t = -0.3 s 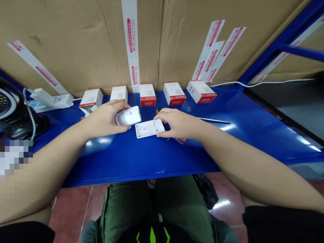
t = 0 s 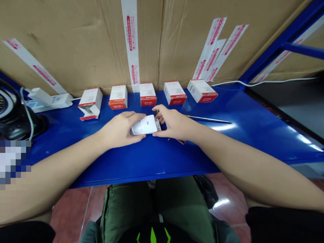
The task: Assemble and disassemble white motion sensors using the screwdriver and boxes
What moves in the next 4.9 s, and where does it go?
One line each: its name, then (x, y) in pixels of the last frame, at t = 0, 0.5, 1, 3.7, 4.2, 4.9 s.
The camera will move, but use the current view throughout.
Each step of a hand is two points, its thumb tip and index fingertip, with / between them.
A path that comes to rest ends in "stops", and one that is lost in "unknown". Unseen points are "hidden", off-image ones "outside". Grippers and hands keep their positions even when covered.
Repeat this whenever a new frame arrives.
white sensor back plate: (151, 129) (147, 131) (147, 131) (93, 101) (91, 101) (95, 98)
white sensor front cover: (144, 126) (145, 126) (145, 126) (89, 95) (86, 96) (91, 94)
red circuit board: (180, 140) hidden hidden (124, 141) (100, 114) (104, 102)
left hand: (143, 134)/(146, 117) (143, 133)/(147, 118) (145, 134)/(148, 119) (99, 105)/(85, 89) (94, 105)/(78, 92) (98, 104)/(85, 90)
right hand: (153, 136)/(148, 113) (152, 137)/(145, 113) (152, 136)/(145, 113) (128, 146)/(121, 137) (105, 116)/(96, 107) (111, 102)/(105, 94)

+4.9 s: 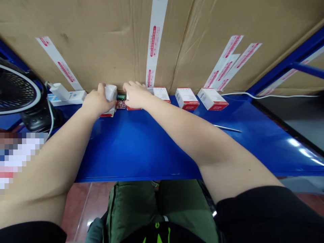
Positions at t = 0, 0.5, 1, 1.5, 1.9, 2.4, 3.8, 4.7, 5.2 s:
white and red carton: (134, 100) (134, 100) (138, 105) (143, 112) (142, 112) (145, 117) (146, 114) (137, 98) (140, 96)
white motion sensor: hidden hidden hidden hidden hidden (145, 133) (151, 162) (149, 142) (166, 113)
clear plastic bag: hidden hidden hidden hidden hidden (146, 133) (152, 167) (152, 147) (171, 114)
left hand: (115, 102)/(102, 88) (125, 102)/(134, 96) (136, 112)/(139, 109) (133, 126)/(147, 116) (137, 132)/(142, 121) (137, 144)/(146, 123) (145, 123)/(143, 116) (135, 103)/(136, 98) (160, 125)/(162, 112)
right hand: (127, 102)/(122, 93) (135, 118)/(129, 110) (139, 135)/(137, 130) (146, 129)/(149, 131) (143, 124)/(143, 128) (147, 132)/(146, 135) (155, 177)/(145, 176) (158, 153)/(143, 146) (178, 116)/(174, 106)

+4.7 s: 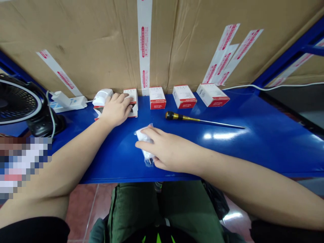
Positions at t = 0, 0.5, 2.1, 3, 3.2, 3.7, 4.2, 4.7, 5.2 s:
white motion sensor: (146, 143) (161, 113) (153, 131) stops
clear plastic bag: (147, 148) (163, 113) (145, 106) (128, 110) (127, 110) hidden hidden hidden (125, 111)
left hand: (130, 105)/(132, 100) (153, 126)/(156, 112) (127, 103)/(133, 104) (121, 112)/(126, 108) (119, 111)/(126, 107) (126, 115)/(127, 108) (124, 116)/(127, 104) (124, 117)/(127, 101) (120, 114)/(127, 101)
right hand: (153, 155)/(138, 148) (170, 116)/(166, 106) (149, 120)/(144, 105) (135, 106)/(129, 108) (134, 107)/(130, 107) unknown

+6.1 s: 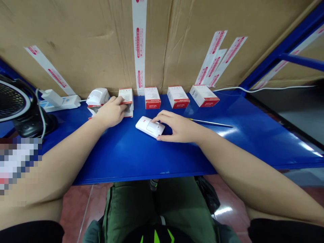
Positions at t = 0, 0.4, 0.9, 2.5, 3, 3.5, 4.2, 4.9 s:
white motion sensor: (150, 127) (150, 127) (148, 127) (144, 131) (136, 130) (135, 127) stops
black and gold screwdriver: (194, 121) (194, 121) (194, 121) (216, 86) (208, 122) (182, 121) (183, 124) (183, 123)
left hand: (122, 113)/(127, 110) (116, 111)/(125, 104) (122, 108)/(124, 105) (142, 132)/(150, 135) (135, 139)/(144, 126) (142, 129)/(145, 125) (140, 133)/(146, 126) (141, 134)/(146, 127)
right hand: (156, 139)/(149, 125) (156, 140)/(151, 126) (153, 140)/(149, 127) (206, 78)/(231, 27) (210, 112)/(223, 92) (194, 121)/(202, 117) (188, 124)/(185, 127) (187, 124)/(185, 127)

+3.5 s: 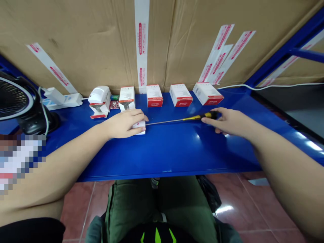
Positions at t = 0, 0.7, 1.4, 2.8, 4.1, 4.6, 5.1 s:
right hand: (197, 119)/(206, 115) (191, 123)/(188, 125) (190, 123)/(188, 126) (186, 122)/(184, 125) (185, 124)/(190, 127) (182, 124)/(188, 127) (183, 124)/(188, 127)

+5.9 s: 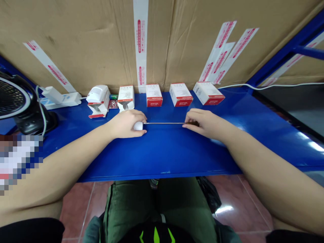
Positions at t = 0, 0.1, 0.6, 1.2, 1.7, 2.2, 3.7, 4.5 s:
black and gold screwdriver: (183, 124) (183, 123) (183, 123) (183, 124) (183, 124) (184, 123) (188, 119) (189, 118)
left hand: (145, 131)/(143, 127) (145, 131)/(143, 127) (145, 131)/(144, 127) (145, 130)/(143, 127) (144, 131)/(144, 127) (143, 129)/(142, 125) (144, 126)/(145, 121) (139, 129)/(143, 121)
right hand: (182, 125)/(188, 126) (182, 125)/(188, 126) (182, 125)/(188, 127) (181, 124)/(188, 127) (183, 124)/(186, 128) (183, 124)/(190, 127) (188, 119)/(191, 121) (189, 118)/(191, 117)

